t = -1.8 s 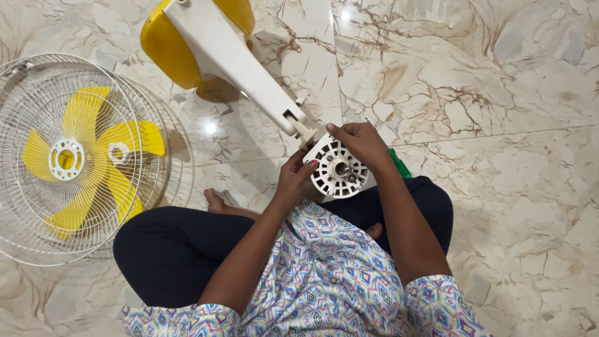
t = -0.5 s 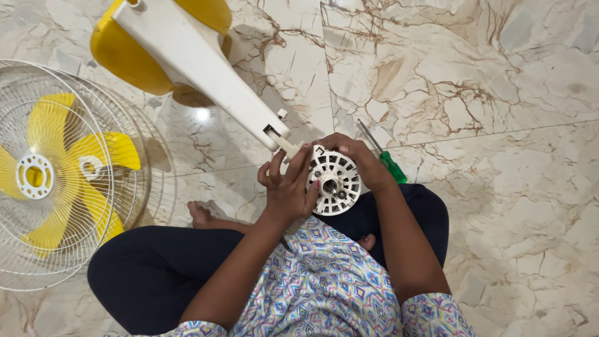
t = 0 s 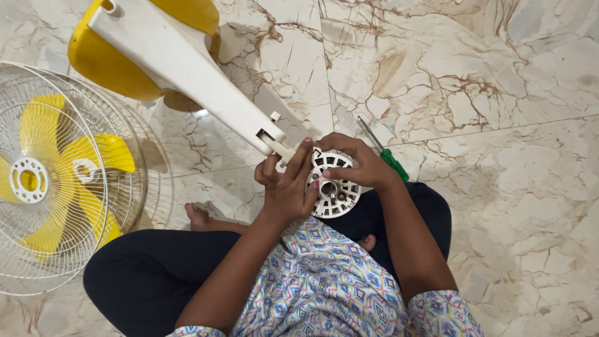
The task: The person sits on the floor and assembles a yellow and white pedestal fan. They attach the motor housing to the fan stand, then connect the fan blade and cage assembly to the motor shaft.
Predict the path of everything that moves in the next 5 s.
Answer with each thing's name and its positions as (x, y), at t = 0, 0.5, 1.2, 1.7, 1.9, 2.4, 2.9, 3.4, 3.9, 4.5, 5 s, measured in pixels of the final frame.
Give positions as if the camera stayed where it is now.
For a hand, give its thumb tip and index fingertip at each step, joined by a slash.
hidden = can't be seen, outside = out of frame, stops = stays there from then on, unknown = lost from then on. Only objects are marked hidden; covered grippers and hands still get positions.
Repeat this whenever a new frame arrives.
yellow and white fan stand with motor housing: (212, 94) (206, 96) (208, 90) (208, 94) (205, 94) (205, 103) (200, 100) (201, 101) (203, 111) (199, 118) (198, 121)
left hand: (313, 183)/(307, 148) (303, 167)/(300, 144) (303, 170)/(303, 147) (314, 160)/(299, 144) (315, 155)/(302, 144) (317, 166)/(303, 152) (310, 167)/(295, 143) (322, 172)/(299, 141) (321, 183)/(302, 157) (314, 179)/(297, 154) (312, 184)/(303, 154)
right hand: (326, 175)/(319, 155) (314, 135)/(304, 144) (312, 133)/(304, 140) (312, 131)/(301, 139) (310, 130)/(302, 140) (314, 145)/(319, 155) (310, 136)/(298, 139) (309, 131)/(298, 141) (310, 150)/(304, 156) (307, 149)/(305, 157) (305, 157)/(308, 164)

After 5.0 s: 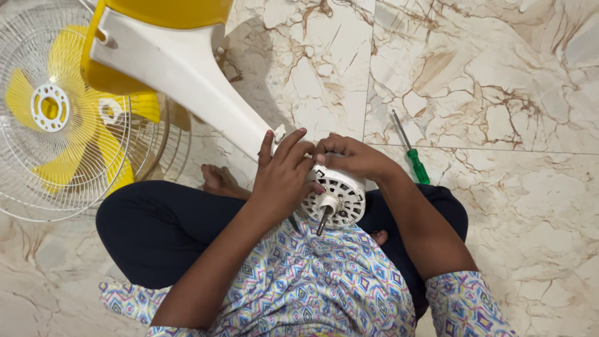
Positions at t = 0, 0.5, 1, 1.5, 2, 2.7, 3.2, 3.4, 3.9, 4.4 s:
yellow and white fan stand with motor housing: (215, 103) (230, 93) (244, 75) (250, 72) (251, 72) (240, 73) (223, 62) stops
left hand: (318, 189)/(315, 157) (327, 183)/(313, 146) (321, 192)/(309, 165) (323, 180)/(314, 152) (321, 172)/(316, 154) (319, 167)/(313, 147) (320, 171)/(305, 131) (320, 166)/(306, 129) (319, 173)/(307, 137) (319, 175)/(307, 143)
right hand: (318, 160)/(319, 166) (331, 150)/(325, 151) (374, 128)/(346, 138) (367, 176)/(374, 156) (336, 203)/(370, 156) (341, 198)/(371, 148) (350, 175)/(367, 141) (353, 174)/(365, 140) (371, 156)/(367, 141) (370, 155)/(361, 151)

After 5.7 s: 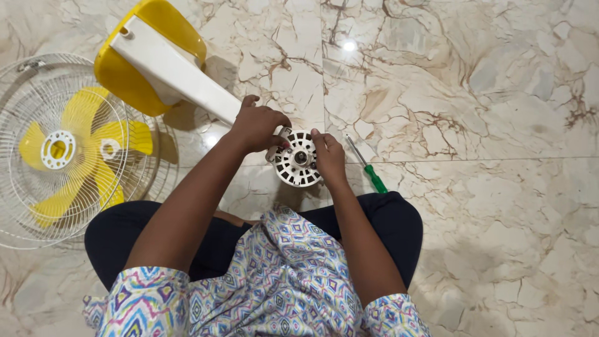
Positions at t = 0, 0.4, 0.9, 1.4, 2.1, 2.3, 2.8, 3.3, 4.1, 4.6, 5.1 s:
left hand: (286, 148)/(285, 130) (284, 152)/(284, 134) (281, 154)/(284, 137) (283, 153)/(287, 132) (282, 151)/(285, 138) (282, 154)/(286, 138) (274, 149)/(286, 133) (285, 167)/(276, 144) (287, 170)/(278, 146) (288, 170)/(281, 144) (288, 171)/(289, 136)
right hand: (314, 132)/(312, 143) (313, 136)/(312, 148) (304, 142)/(303, 136) (306, 144)/(304, 139) (307, 144)/(305, 139) (308, 145)/(305, 140) (309, 143)/(306, 138) (300, 159)/(297, 136) (304, 166)/(293, 141) (313, 164)/(296, 143) (305, 154)/(298, 140)

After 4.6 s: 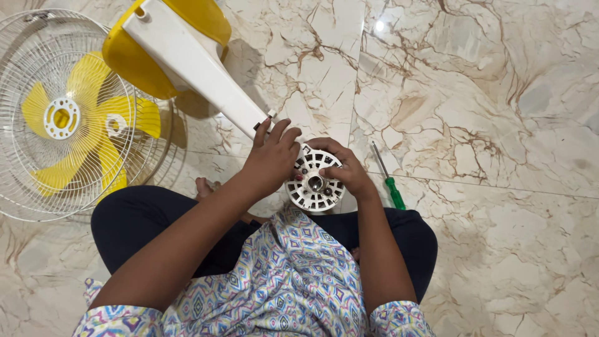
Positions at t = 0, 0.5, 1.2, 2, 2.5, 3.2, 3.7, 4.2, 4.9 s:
yellow and white fan stand with motor housing: (216, 86) (216, 86) (216, 84) (223, 82) (227, 79) (225, 75) (230, 81) (228, 76) (226, 74)
left hand: (297, 174)/(294, 147) (297, 176)/(304, 139) (298, 175)/(306, 141) (295, 165)/(273, 153) (299, 172)/(300, 158) (298, 167)/(297, 153) (292, 150)/(300, 145) (294, 150)/(301, 147) (307, 188)/(300, 150)
right hand: (325, 175)/(310, 148) (319, 161)/(313, 144) (315, 163)/(319, 132) (334, 140)/(322, 145) (334, 148)/(326, 157) (333, 142)/(326, 150) (305, 136)/(315, 155) (305, 133)/(316, 148) (346, 156)/(337, 150)

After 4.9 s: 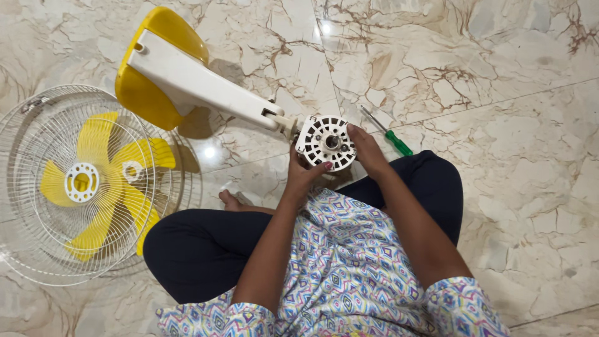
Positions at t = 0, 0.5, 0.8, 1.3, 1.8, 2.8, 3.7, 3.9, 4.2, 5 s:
yellow and white fan stand with motor housing: (223, 95) (223, 95) (225, 93) (221, 99) (224, 98) (223, 99) (226, 94) (222, 93) (224, 81) (224, 77)
left hand: (329, 166)/(309, 138) (329, 169)/(305, 139) (313, 158)/(302, 138) (314, 163)/(303, 142) (317, 161)/(302, 138) (318, 146)/(307, 135) (218, 100)/(224, 91) (216, 99)/(217, 90) (218, 86)/(214, 78) (236, 70)/(216, 74)
right hand: (351, 126)/(340, 128) (351, 131)/(339, 134) (356, 138)/(347, 134) (331, 177)/(347, 136) (323, 171)/(350, 135) (343, 151)/(347, 133) (321, 167)/(343, 114) (322, 164)/(341, 112) (318, 161)/(341, 112) (315, 163)/(351, 110)

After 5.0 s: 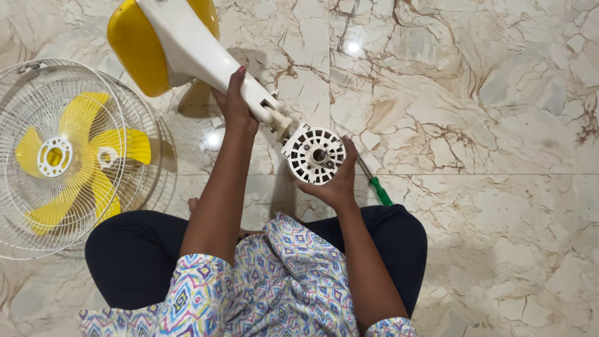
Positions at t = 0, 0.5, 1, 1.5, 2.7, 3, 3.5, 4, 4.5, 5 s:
yellow and white fan stand with motor housing: (226, 75) (221, 81) (209, 90) (218, 79) (219, 103) (218, 110) (217, 112) (217, 109) (214, 114) (211, 115)
left hand: (241, 71)/(221, 70) (243, 78)/(238, 75) (216, 106)/(226, 68) (239, 89)/(222, 77) (236, 130)/(237, 104) (237, 137)/(233, 104) (231, 134)/(231, 128) (119, 73)/(70, 56) (115, 109)/(104, 102) (121, 123)/(105, 119)
right hand: (298, 183)/(347, 139) (304, 183)/(343, 138) (327, 183)/(345, 138) (324, 176)/(350, 139) (312, 186)/(347, 131) (312, 188)/(342, 130) (309, 184)/(335, 128) (298, 176)/(347, 127) (306, 170)/(347, 126) (311, 158)/(345, 107)

